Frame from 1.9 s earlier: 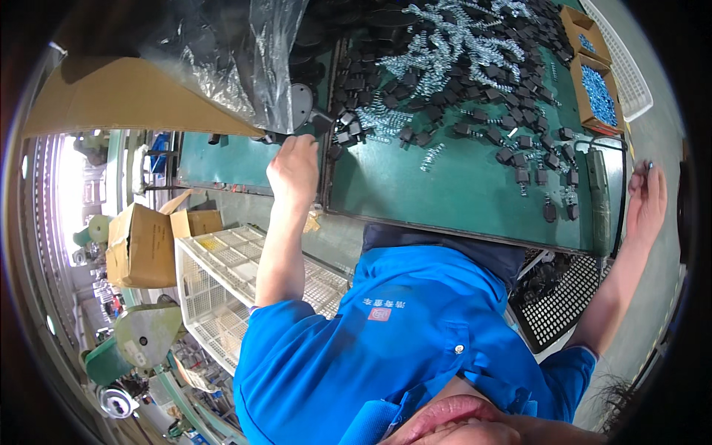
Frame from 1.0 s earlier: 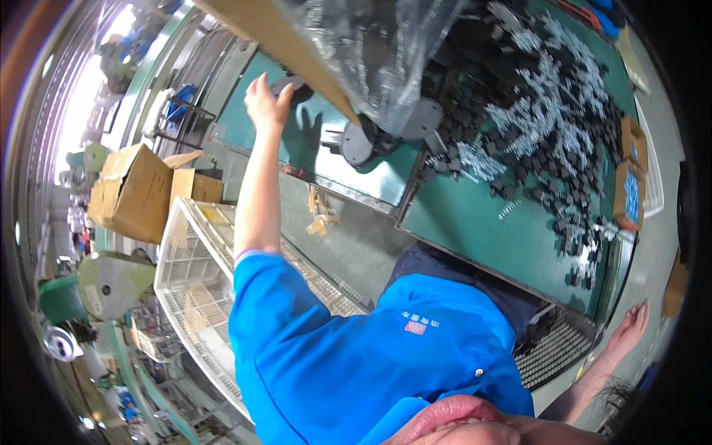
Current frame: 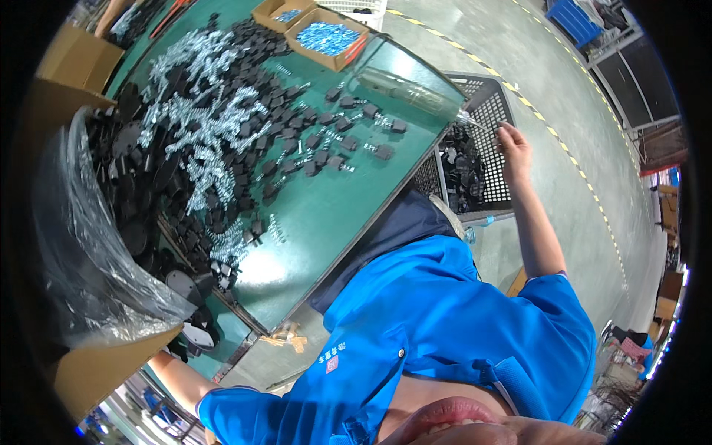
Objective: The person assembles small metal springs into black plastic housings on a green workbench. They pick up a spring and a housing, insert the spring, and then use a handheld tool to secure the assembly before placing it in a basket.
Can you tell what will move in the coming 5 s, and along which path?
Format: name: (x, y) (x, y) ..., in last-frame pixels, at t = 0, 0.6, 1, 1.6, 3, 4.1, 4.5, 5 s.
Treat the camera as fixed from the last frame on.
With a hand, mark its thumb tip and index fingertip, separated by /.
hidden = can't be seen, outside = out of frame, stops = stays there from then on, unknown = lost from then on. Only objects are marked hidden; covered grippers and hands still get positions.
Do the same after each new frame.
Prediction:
black oval plastic housing: (170, 330) (178, 343) (184, 351) (142, 357) hidden (255, 274) (230, 275) (230, 275)
small metal spring: (276, 229) (276, 229) (276, 229) (276, 229) (276, 229) (318, 195) (323, 232) (310, 262)
left hand: (131, 311)/(126, 311) (141, 355)/(138, 352) (147, 331)/(147, 335) (149, 379)/(151, 371) (153, 330)/(142, 325) (296, 255)/(289, 248) (322, 245)/(312, 236) (292, 257)/(308, 283)
right hand: (501, 130)/(498, 124) (484, 136)/(481, 127) (487, 129)/(492, 115) (262, 321)/(240, 334) (200, 190)/(176, 178) (326, 199)/(322, 191) (333, 222)/(324, 217) (331, 251)/(326, 254)

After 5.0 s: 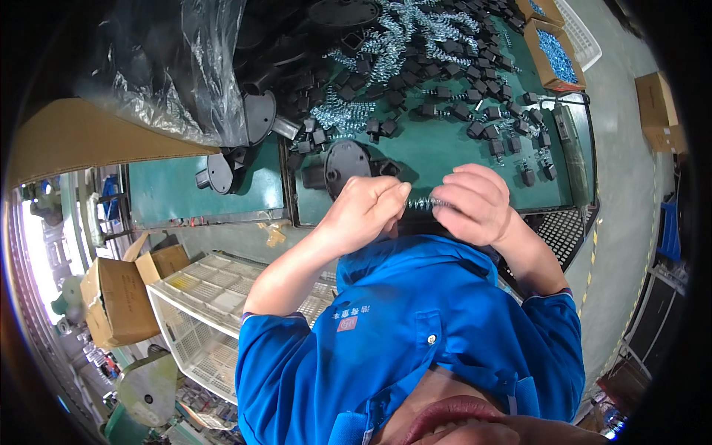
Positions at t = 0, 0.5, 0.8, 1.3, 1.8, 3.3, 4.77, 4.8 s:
black oval plastic housing: (346, 169) (346, 169) (346, 169) (346, 169) (346, 169) (383, 199) (386, 175) (388, 174)
small metal spring: (422, 204) (401, 195) (390, 173) (445, 174) hidden (483, 177) stops
small black plastic cap: (389, 128) (389, 128) (414, 140) (466, 168) (456, 178) (501, 174) stops
left hand: (407, 183)/(391, 216) (395, 204)/(390, 188) (383, 182)/(379, 170) (433, 175)/(434, 166) (437, 179)/(443, 168) (416, 216)/(425, 183) (418, 190)/(428, 157) (422, 190)/(430, 156)
right hand: (442, 210)/(441, 210) (418, 150)/(410, 142) (400, 133)/(401, 126) (462, 188)/(463, 156) (470, 196)/(479, 142) (491, 184)/(500, 167) (491, 183)/(505, 169) (492, 183)/(505, 169)

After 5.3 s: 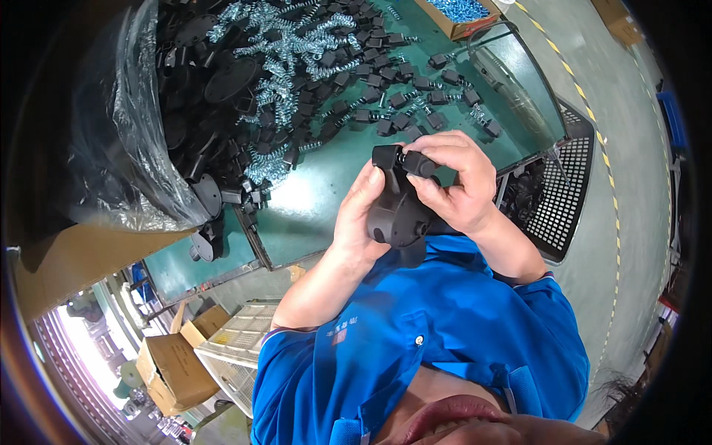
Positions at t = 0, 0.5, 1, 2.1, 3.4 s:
black oval plastic housing: (396, 206) (386, 203) (337, 221) (362, 185) (352, 189)
small black plastic cap: (419, 165) (420, 168) (384, 177) hidden hidden
dark green electric screwdriver: (512, 92) (512, 92) (512, 92) (525, 85) (433, 146)
left hand: (372, 169)/(399, 149) (390, 185)/(393, 152) (356, 192)/(362, 161) (392, 190)/(391, 162) (399, 189)/(395, 168)
right hand: (410, 172)/(425, 152) (427, 184)/(427, 156) (380, 187)/(383, 159) (517, 106)/(530, 75) (404, 188)/(425, 69)

